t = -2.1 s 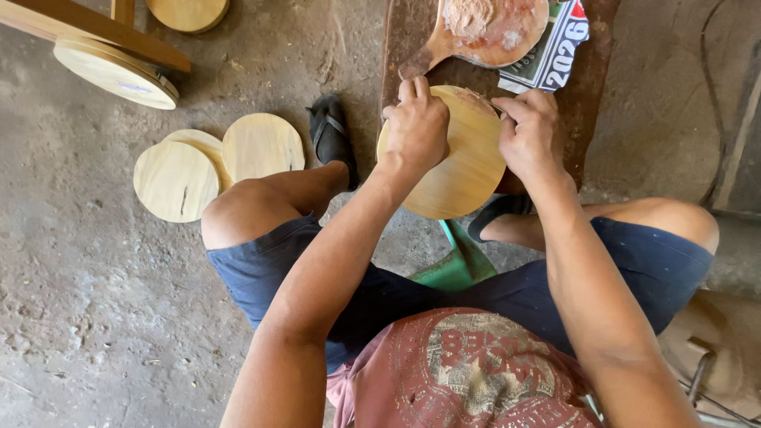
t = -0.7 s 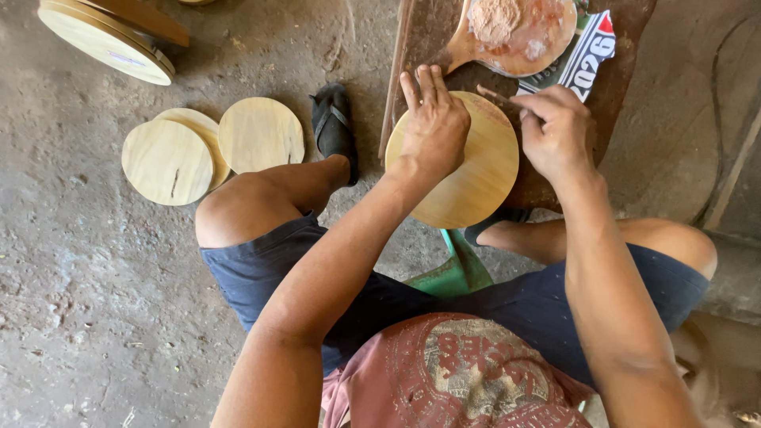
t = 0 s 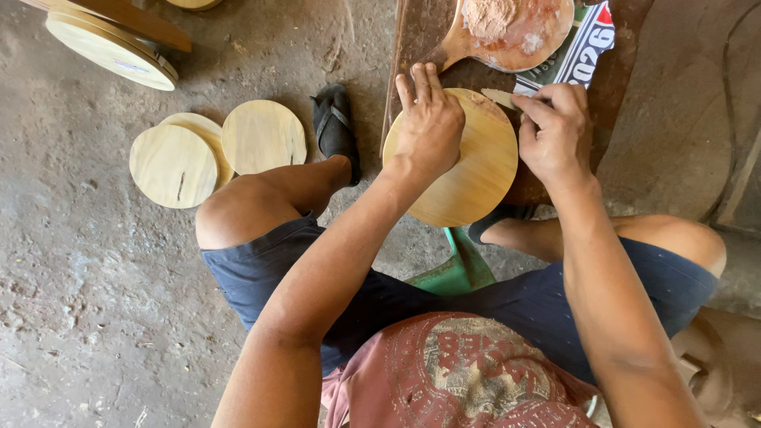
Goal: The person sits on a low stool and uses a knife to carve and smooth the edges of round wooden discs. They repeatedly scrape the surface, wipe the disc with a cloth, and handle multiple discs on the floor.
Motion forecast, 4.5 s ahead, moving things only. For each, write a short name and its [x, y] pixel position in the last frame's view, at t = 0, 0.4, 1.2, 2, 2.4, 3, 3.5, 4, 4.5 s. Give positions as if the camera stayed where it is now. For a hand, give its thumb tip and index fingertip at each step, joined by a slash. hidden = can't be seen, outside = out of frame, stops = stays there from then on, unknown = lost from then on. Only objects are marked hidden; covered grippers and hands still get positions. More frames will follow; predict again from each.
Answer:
knife: [507, 101] [478, 110] [550, 129] [534, 152] [546, 160] [577, 124] [566, 118] [556, 126] [542, 131]
right hand: [529, 116]/[515, 98] [508, 128]/[494, 108] [532, 116]/[528, 105] [500, 142]/[505, 138] [507, 155]/[513, 149] [552, 120]/[550, 108] [522, 113]/[509, 97] [527, 144]/[517, 118] [517, 146]/[506, 124]

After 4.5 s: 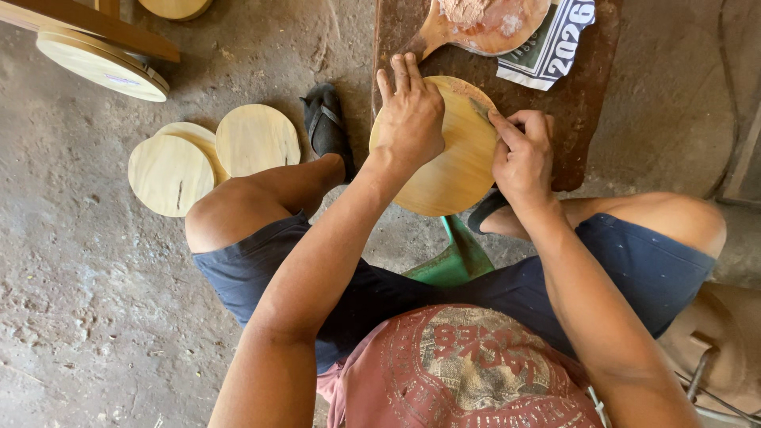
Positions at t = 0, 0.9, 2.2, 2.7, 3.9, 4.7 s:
knife: [484, 113] [526, 69] [561, 36] stops
printed paper sheet with white back: [552, 45] [552, 45] [606, 24] [612, 62] [522, 189] [501, 169]
left hand: [426, 126]/[415, 81] [428, 121]/[416, 82] [430, 150]/[406, 87] [509, 137]/[507, 55] [490, 162]/[488, 161] [480, 160]/[476, 157]
right hand: [504, 136]/[490, 114] [540, 93]/[537, 74] [631, 57]/[631, 60] [632, 85]/[627, 87] [506, 161]/[509, 147] [494, 163]/[502, 152]

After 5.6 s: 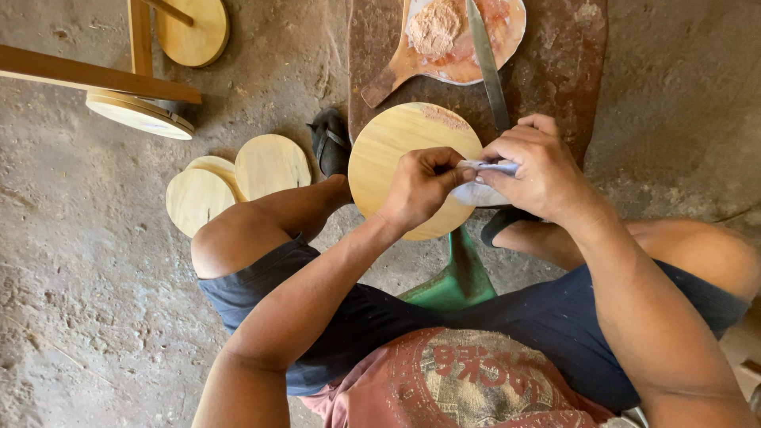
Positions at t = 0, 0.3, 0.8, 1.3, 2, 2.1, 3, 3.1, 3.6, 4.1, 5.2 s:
printed paper sheet with white back: [485, 185] [480, 190] [482, 198] [580, 64] [552, 76] [546, 73] [560, 72] stops
narrow paper strip: hidden [456, 152] [448, 143] [412, 82] [407, 101] [409, 99] [440, 138] [447, 131] [451, 114] [447, 119] [448, 97]
left hand: [469, 174]/[466, 175] [463, 161]/[464, 162] [451, 149]/[449, 155] [398, 88]/[395, 80] [393, 96]/[397, 86] [396, 94]/[400, 79] [429, 149]/[419, 148] [429, 143]/[418, 147] [426, 107]/[418, 107] [418, 109]/[414, 111] [439, 100]/[435, 106]
right hand: [482, 178]/[489, 162] [476, 179]/[486, 175] [481, 176]/[487, 173] [617, 47]/[628, 44] [589, 66]/[615, 49] [580, 65]/[606, 47] [455, 135]/[470, 110] [469, 123]/[477, 116] [478, 115]/[484, 119] [469, 120]/[479, 125] [471, 107]/[475, 97]

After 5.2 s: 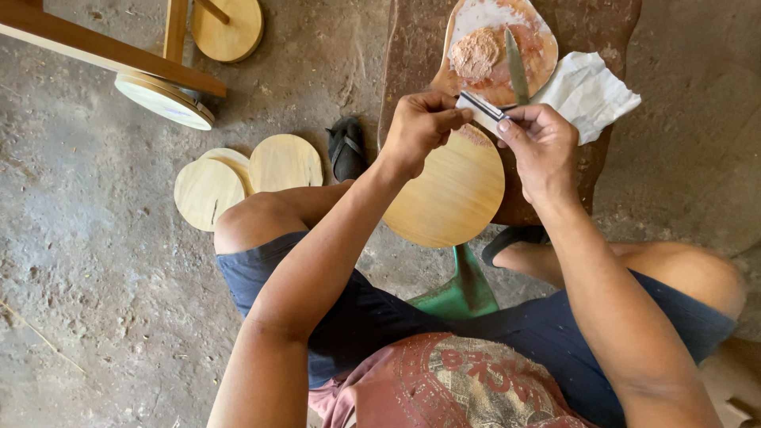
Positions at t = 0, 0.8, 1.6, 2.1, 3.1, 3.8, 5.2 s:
narrow paper strip: [480, 111] [470, 130] [470, 126] [473, 124] [474, 125] [473, 124] [466, 119]
left hand: [472, 112]/[467, 117] [455, 124]/[445, 127] [456, 123]/[445, 129] [457, 121]/[447, 127] [464, 161]/[455, 118] [458, 149]/[460, 113] [418, 153]/[378, 147]
right hand: [501, 121]/[505, 113] [489, 134]/[500, 143] [469, 159]/[477, 132] [456, 173]/[472, 129] [465, 183]/[490, 137] [476, 173]/[480, 140] [482, 170]/[503, 165]

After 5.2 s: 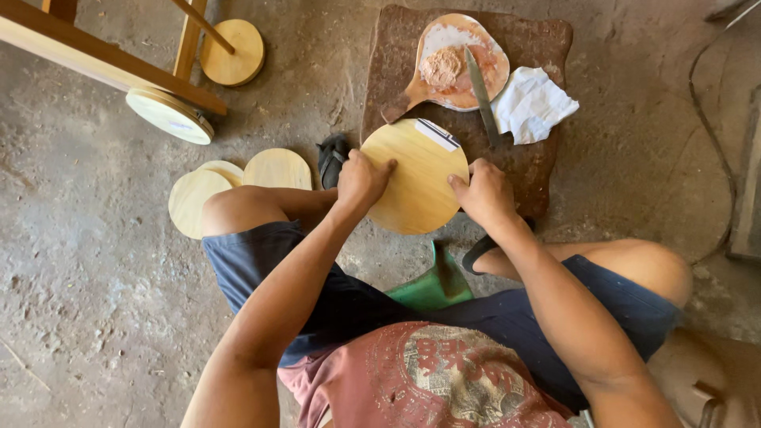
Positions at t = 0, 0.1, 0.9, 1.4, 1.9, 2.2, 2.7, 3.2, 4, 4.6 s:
round wooden disc: [414, 176] [410, 190] [423, 192] [439, 189] [441, 189] [446, 189] [440, 188] [439, 188] [446, 175] [284, 111]
narrow paper strip: [436, 134] [433, 148] hidden hidden hidden hidden hidden hidden hidden [369, 110]
left hand: [394, 164]/[359, 158] [382, 184]/[356, 179] [441, 256]/[449, 235] [417, 241]/[441, 204] [430, 174]/[419, 148] [436, 170]/[424, 148] [436, 174]/[427, 155] [434, 172]/[426, 153] [431, 180]/[395, 149] [277, 161]/[276, 170]
right hand: [452, 179]/[471, 176] [451, 186]/[468, 186] [464, 209]/[460, 199] [496, 196]/[510, 182] [495, 138]/[504, 124] [465, 146]/[465, 133] [459, 140]/[462, 141] [468, 125]/[472, 129] [472, 171]/[499, 144] [506, 145]/[530, 116]

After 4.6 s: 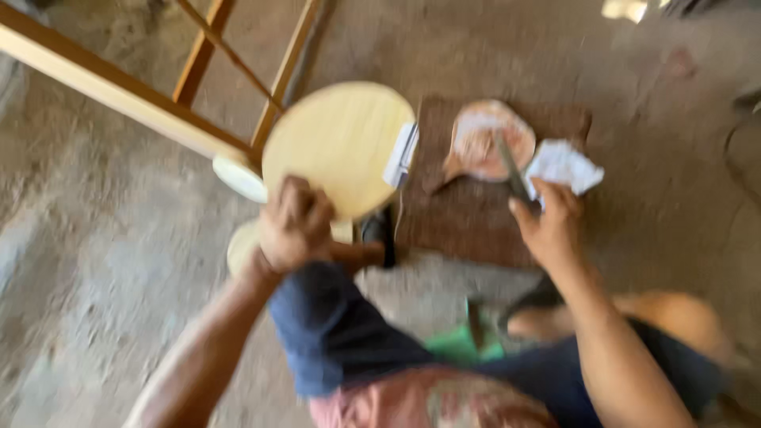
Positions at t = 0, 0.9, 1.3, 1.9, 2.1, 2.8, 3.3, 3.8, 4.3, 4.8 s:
round wooden disc: [339, 149] [466, 270] [469, 268] [416, 232] [410, 229] [415, 226] [422, 239] [418, 236] [417, 232] [411, 230]
knife: [512, 170] [512, 170] [512, 170] [518, 158] [520, 156] [519, 171] [436, 211] [526, 174] [535, 167] [546, 171]
left hand: [325, 186]/[325, 191] [416, 273]/[437, 214] [429, 255]/[445, 218] [390, 232]/[396, 223] [388, 232]/[394, 221] [396, 232]/[401, 220] [407, 243]/[410, 220] [405, 235]/[409, 229] [402, 233]/[406, 227] [396, 232]/[402, 225]
right hand: [512, 197]/[533, 175] [526, 250]/[515, 226] [525, 245]/[513, 227] [522, 180]/[532, 164] [527, 171]/[526, 152] [531, 190]/[527, 172] [458, 219]/[445, 204] [537, 193]/[535, 180] [549, 188]/[542, 170] [557, 195]/[547, 178]

